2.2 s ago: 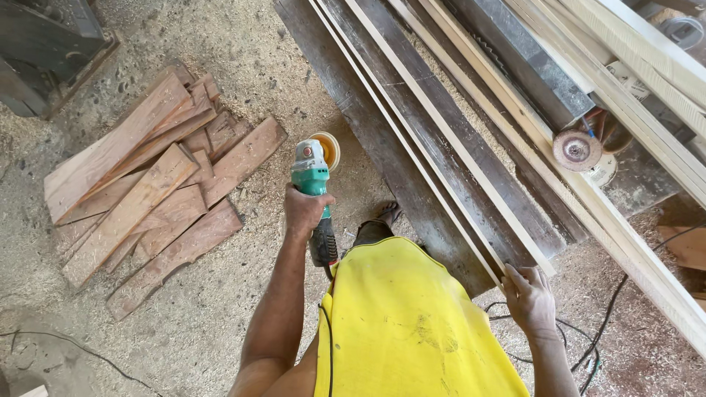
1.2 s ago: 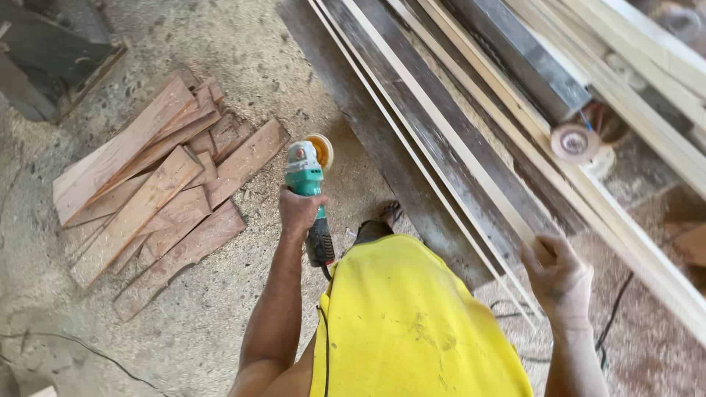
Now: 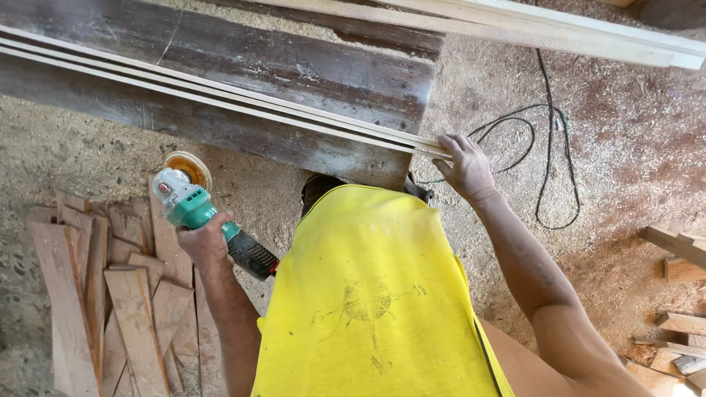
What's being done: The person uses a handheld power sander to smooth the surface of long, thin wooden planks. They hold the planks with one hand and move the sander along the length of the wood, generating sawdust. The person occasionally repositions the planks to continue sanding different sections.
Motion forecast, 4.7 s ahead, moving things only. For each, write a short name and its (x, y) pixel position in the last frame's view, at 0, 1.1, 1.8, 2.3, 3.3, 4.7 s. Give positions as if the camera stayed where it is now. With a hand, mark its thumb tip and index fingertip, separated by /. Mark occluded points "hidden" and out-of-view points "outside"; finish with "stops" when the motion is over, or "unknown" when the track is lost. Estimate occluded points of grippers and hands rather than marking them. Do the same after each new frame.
green power sander with orange disc: (200, 214) (187, 183) (283, 163) (301, 175) (452, 184) (397, 172)
bunch of long thin pale wooden strips: (210, 93) (221, 73) (221, 73) (221, 73) (287, 78) (292, 84)
left hand: (224, 212)/(195, 206) (221, 181)/(183, 166) (232, 144)/(302, 146) (328, 182)/(288, 157) (461, 196)/(437, 165) (438, 199)/(416, 175)
right hand: (433, 161)/(440, 135) (348, 215)/(344, 173) (315, 249)/(311, 231) (302, 229)/(293, 209) (324, 125)/(304, 94) (324, 121)/(298, 95)

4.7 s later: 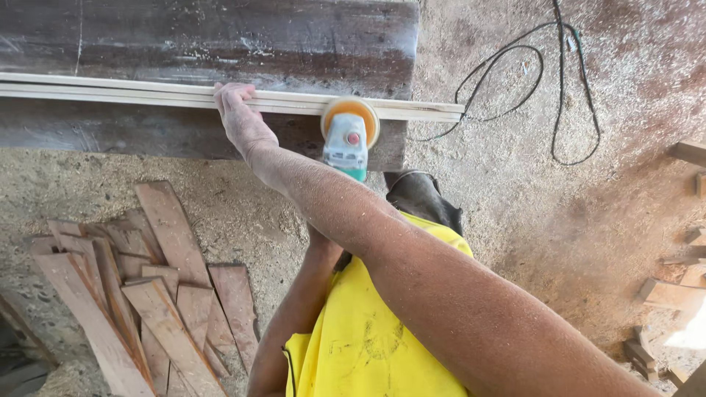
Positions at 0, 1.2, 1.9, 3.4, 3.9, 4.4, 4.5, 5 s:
green power sander with orange disc: (346, 161) (356, 163) (256, 159) (285, 151) (65, 174) (228, 162) (235, 162) (69, 170)
bunch of long thin pale wooden strips: (176, 96) (198, 109) (151, 122) (221, 98) (220, 97) (200, 121) (207, 117) (247, 117)
left hand: (394, 187)/(368, 162) (362, 194)/(326, 154) (274, 176)/(236, 148) (292, 174)/(264, 153) (88, 171)/(33, 159) (239, 189)/(207, 158) (251, 192)/(205, 158) (92, 181)/(54, 167)
right hand: (258, 108)/(220, 83) (418, 153)/(438, 109) (417, 134)/(427, 119) (489, 125)/(492, 118) (473, 130)/(483, 107) (333, 130)/(332, 117) (354, 129)/(353, 113) (390, 125)/(385, 108)

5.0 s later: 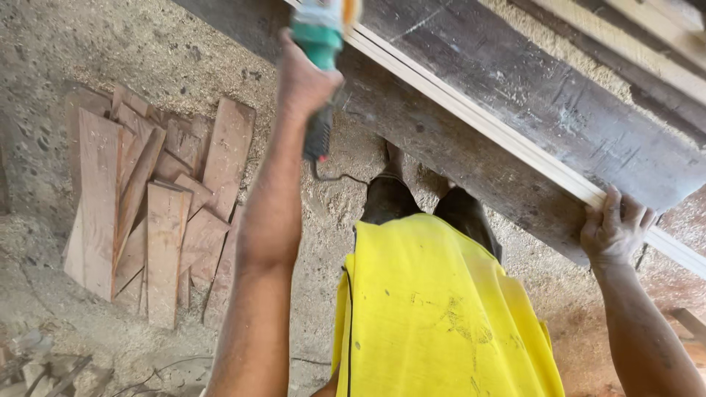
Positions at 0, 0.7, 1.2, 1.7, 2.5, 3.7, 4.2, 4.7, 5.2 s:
green power sander with orange disc: (319, 50) (449, 140) (244, 18) (427, 111) (293, 64) (378, 106) (302, 55) outside (297, 59)
bunch of long thin pale wooden strips: (469, 112) (494, 135) (473, 103) (497, 118) (505, 137) (485, 122) (504, 127) (491, 121) (497, 128)
left hand: (335, 77)/(303, 34) (435, 170)/(430, 127) (268, 55)/(219, 15) (415, 146)/(405, 100) (305, 85)/(275, 46) (380, 138)/(356, 98) (302, 91)/(277, 60) (187, 6)/outside (296, 90)/(268, 49)
right hand: (595, 204)/(607, 190) (590, 217)/(601, 210) (641, 237)/(642, 228) (503, 134)/(509, 130) (609, 201)/(604, 192) (497, 141)/(501, 121) (529, 147)/(530, 126) (525, 145)/(529, 123) (556, 166)/(548, 136)

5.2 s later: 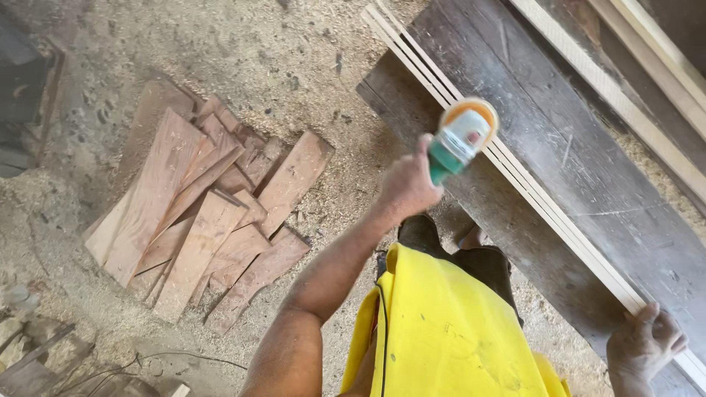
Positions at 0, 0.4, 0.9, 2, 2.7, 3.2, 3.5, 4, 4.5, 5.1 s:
green power sander with orange disc: (451, 154) (373, 65) (420, 129) (541, 250) (479, 181) (445, 148) (401, 163) (430, 188) (485, 210) (425, 126)
bunch of long thin pale wooden strips: (596, 262) (604, 265) (606, 260) (609, 276) (604, 269) (608, 263) (578, 260) (586, 248) (583, 235) (576, 227)
left hand: (438, 178)/(427, 136) (376, 99)/(338, 46) (411, 162)/(398, 120) (512, 268)/(524, 229) (475, 210)/(464, 170) (447, 178)/(429, 139) (415, 190)/(389, 149) (442, 220)/(418, 176) (476, 243)/(466, 197) (416, 158)/(402, 117)
right hand: (646, 317)/(656, 295) (643, 314)/(655, 295) (643, 310)/(660, 293) (623, 299)/(642, 291) (618, 294)/(632, 281) (617, 293)/(635, 284) (595, 281)/(604, 280) (592, 273)/(601, 258) (597, 254)/(599, 237) (601, 267)/(611, 257)

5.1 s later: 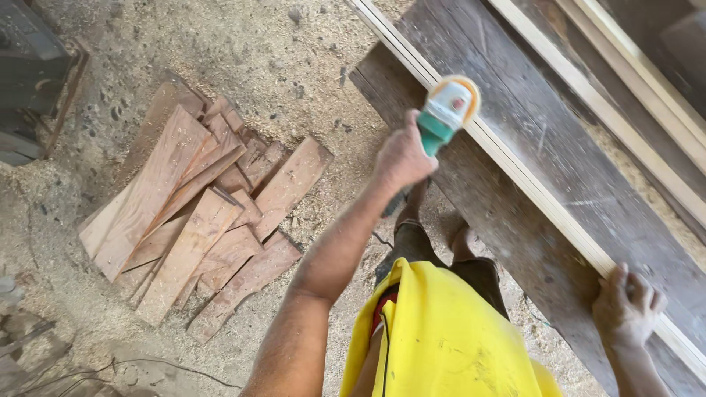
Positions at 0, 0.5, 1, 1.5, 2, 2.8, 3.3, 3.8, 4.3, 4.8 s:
green power sander with orange disc: (437, 128) (359, 60) (438, 132) (338, 24) (523, 232) (443, 126) (487, 172) (432, 132) (534, 282) (421, 110)
bunch of long thin pale wooden strips: (579, 237) (583, 252) (583, 247) (580, 242) (578, 258) (567, 251) (567, 245) (541, 243) (560, 281) (555, 264)
left hand: (427, 158)/(415, 118) (361, 86)/(324, 30) (421, 159)/(418, 122) (353, 54)/(329, 19) (507, 251)/(506, 216) (443, 151)/(435, 104) (472, 197)/(468, 162) (435, 162)/(426, 117) (505, 295)/(520, 260) (425, 138)/(414, 92)
right hand: (605, 278)/(614, 267) (616, 288)/(623, 272) (613, 284)/(620, 269) (610, 283)/(617, 269) (587, 280)/(603, 271) (586, 284)/(601, 273) (593, 285)/(604, 273) (532, 275)/(565, 252) (596, 340)/(612, 328) (609, 336)/(621, 323)

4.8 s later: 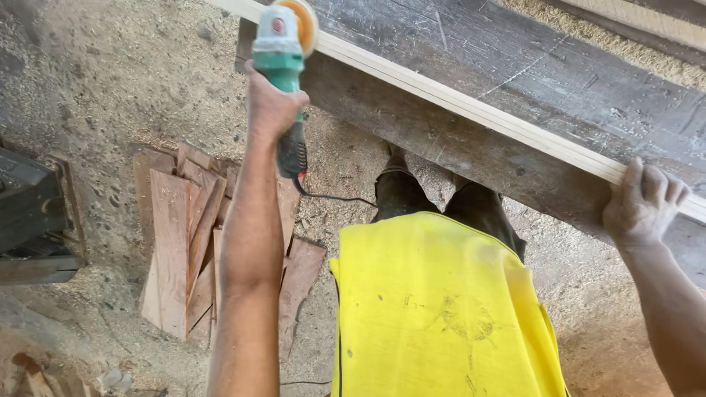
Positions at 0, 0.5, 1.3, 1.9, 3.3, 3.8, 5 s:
green power sander with orange disc: (281, 73) (501, 163) (424, 145) (442, 153) (521, 171) (331, 58) (379, 115)
bunch of long thin pale wooden strips: (535, 137) (549, 137) (513, 115) (509, 117) (471, 102) (463, 90) (395, 75)
left hand: (301, 96)/(267, 60) (477, 190)/(474, 144) (425, 171)/(405, 138) (442, 178)/(419, 142) (502, 199)/(498, 156) (353, 83)/(318, 40) (395, 143)/(364, 102)
right hand: (627, 182)/(631, 161) (582, 163)/(598, 143) (584, 160)/(604, 134) (586, 162)/(607, 134) (633, 198)/(651, 173) (617, 169)/(634, 145) (605, 177)/(621, 161)

